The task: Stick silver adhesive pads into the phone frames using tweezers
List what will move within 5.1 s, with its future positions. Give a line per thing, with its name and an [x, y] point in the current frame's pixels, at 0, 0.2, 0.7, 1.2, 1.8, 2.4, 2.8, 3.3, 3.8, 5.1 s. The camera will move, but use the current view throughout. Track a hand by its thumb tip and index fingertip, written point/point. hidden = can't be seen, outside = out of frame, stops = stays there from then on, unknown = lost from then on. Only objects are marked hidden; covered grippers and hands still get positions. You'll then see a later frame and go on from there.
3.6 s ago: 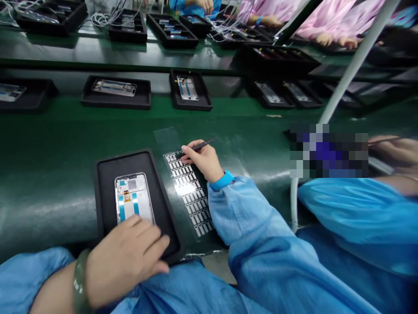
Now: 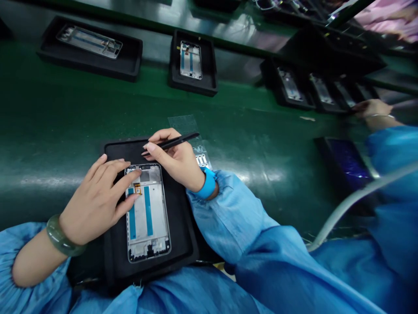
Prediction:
black tweezers: [171, 143] [169, 149] [163, 154] [160, 154] [160, 152] [157, 155] [154, 157] [158, 151] [160, 149] [166, 136]
black tray with phone frame: [193, 63] [193, 63] [193, 63] [193, 63] [193, 63] [193, 63] [193, 63] [193, 63] [193, 63] [148, 51]
left hand: [135, 195]/[138, 173] [135, 195]/[139, 172] [136, 195]/[139, 171] [137, 193]/[139, 170] [138, 192]/[141, 169] [137, 193]/[141, 170] [139, 193]/[140, 170] [139, 193]/[139, 169] [138, 192]/[140, 168] [145, 86]/[141, 75]
right hand: [147, 147]/[151, 142] [145, 153]/[147, 147] [144, 158]/[144, 153] [145, 158]/[144, 155] [142, 156]/[142, 151] [141, 158]/[140, 155] [138, 159]/[137, 156] [143, 156]/[142, 154] [142, 154]/[143, 152] [165, 137]/[161, 135]

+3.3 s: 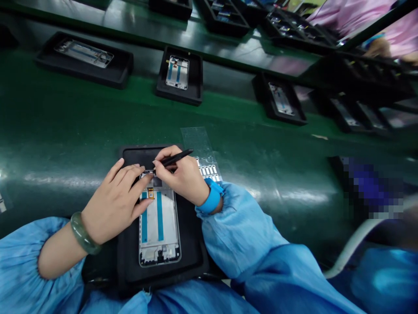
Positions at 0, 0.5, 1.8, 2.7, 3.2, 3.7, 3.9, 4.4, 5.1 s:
black tweezers: [172, 160] [174, 157] [178, 145] hidden hidden [258, 146] [274, 147] [236, 152] [228, 152]
black tray with phone frame: [161, 217] [161, 217] [168, 216] [171, 82] stops
black tray with phone frame: [180, 75] [180, 75] [167, 68] [143, 178] stops
left hand: [151, 198]/[152, 175] [149, 197]/[152, 174] [160, 98]/[158, 88] [72, 259]/[43, 249] outside outside [53, 255]/[76, 232] [187, 192]/[190, 175] [196, 186]/[199, 174]
right hand: [157, 163]/[157, 161] [157, 161]/[157, 159] [177, 147]/[173, 144] unknown

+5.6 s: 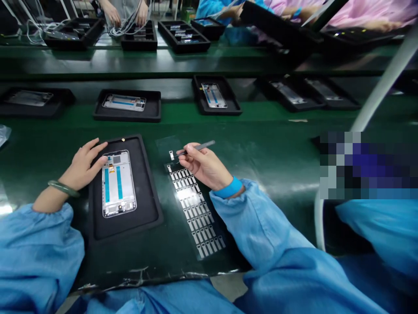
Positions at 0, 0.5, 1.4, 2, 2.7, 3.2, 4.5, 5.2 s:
black tweezers: [195, 149] [149, 162] [141, 162] [141, 163] [141, 164] [140, 164] [139, 158] [137, 161]
black tray with phone frame: [123, 186] [140, 224] [144, 220] stops
silver adhesive pad: [172, 156] [118, 176] [120, 178] [120, 178] [121, 177] hidden hidden hidden
left hand: [104, 156]/[104, 141] [117, 189]/[118, 177] [117, 199]/[119, 189] [117, 201]/[119, 188] [117, 201]/[120, 187] [120, 198]/[125, 185] stops
right hand: [189, 146]/[186, 148] [130, 168]/[140, 163] [122, 172]/[132, 166] [124, 173]/[132, 169] [124, 171]/[132, 170] [125, 172]/[132, 170] [128, 168]/[127, 162] [124, 169]/[125, 166]

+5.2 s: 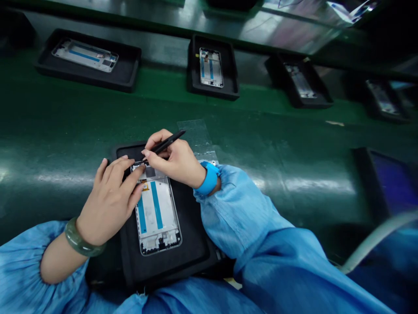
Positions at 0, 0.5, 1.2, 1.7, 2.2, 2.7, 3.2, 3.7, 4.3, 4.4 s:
black tweezers: [164, 145] [163, 146] [162, 147] [161, 149] [160, 145] [157, 158] [162, 150] [174, 129] [170, 134] [189, 116]
black tray with phone frame: [163, 211] [163, 211] [163, 211] [163, 211] [163, 211] [163, 211] [163, 211] [162, 213] [154, 197] [149, 166]
black tray with phone frame: [213, 68] [213, 68] [213, 68] [213, 68] [213, 68] [213, 68] [213, 68] [213, 68] [182, 56] [175, 52]
right hand: [147, 154]/[148, 149] [147, 155]/[148, 151] [146, 155]/[147, 153] [145, 156]/[146, 155] [146, 154]/[146, 150] [149, 159]/[144, 159] [148, 154]/[147, 153] [177, 132]/[169, 128] [173, 136]/[170, 132] [186, 116]/[185, 114]

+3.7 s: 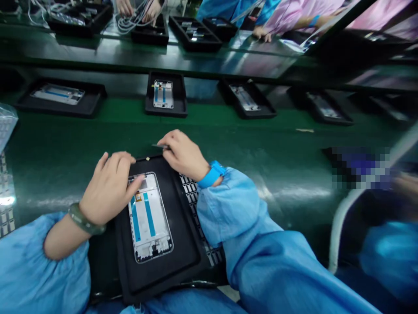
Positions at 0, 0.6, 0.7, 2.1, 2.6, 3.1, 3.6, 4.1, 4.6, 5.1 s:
black tweezers: [162, 147] [161, 151] [176, 135] [204, 156] [201, 155] [201, 155] [202, 153] [163, 162] [157, 165] [155, 166]
black tray with phone frame: [157, 224] [151, 213] [145, 182] [137, 88] stops
black tray with phone frame: [165, 94] [162, 94] [155, 93] [157, 219] stops
silver adhesive pad: hidden hidden hidden hidden hidden [184, 165] [173, 167] [143, 179] [138, 181] [136, 181]
left hand: [142, 175]/[136, 161] [152, 115]/[151, 111] [142, 113]/[140, 108] [195, 195]/[195, 180] [195, 194]/[194, 181] [195, 195]/[195, 181] [174, 170]/[170, 173] [144, 181]/[141, 190] [131, 205]/[134, 191] [131, 204]/[135, 189]
right hand: [165, 149]/[158, 146] [163, 153]/[160, 150] [173, 136]/[173, 134] [191, 158]/[194, 158] [189, 157]/[192, 157] [188, 158]/[191, 157] [187, 154]/[185, 154] [146, 175]/[145, 170] [139, 174]/[145, 169] [138, 173]/[143, 170]

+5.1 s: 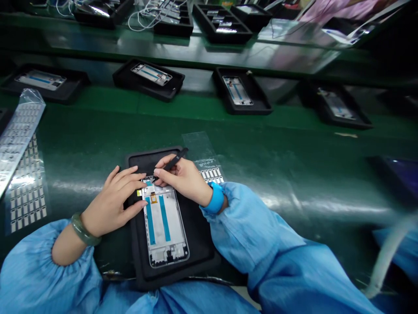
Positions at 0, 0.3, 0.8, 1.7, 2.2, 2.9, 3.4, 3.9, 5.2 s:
black tweezers: [170, 164] [169, 164] [169, 184] [171, 162] [168, 165] [168, 165] [166, 165] [166, 168] [164, 171]
right hand: [152, 171]/[157, 167] [153, 172]/[156, 168] [155, 187]/[151, 184] [155, 169]/[155, 167] [156, 169]/[154, 168] [155, 170]/[153, 168] [153, 170]/[152, 168] [152, 171]/[151, 170] [154, 173]/[150, 172]

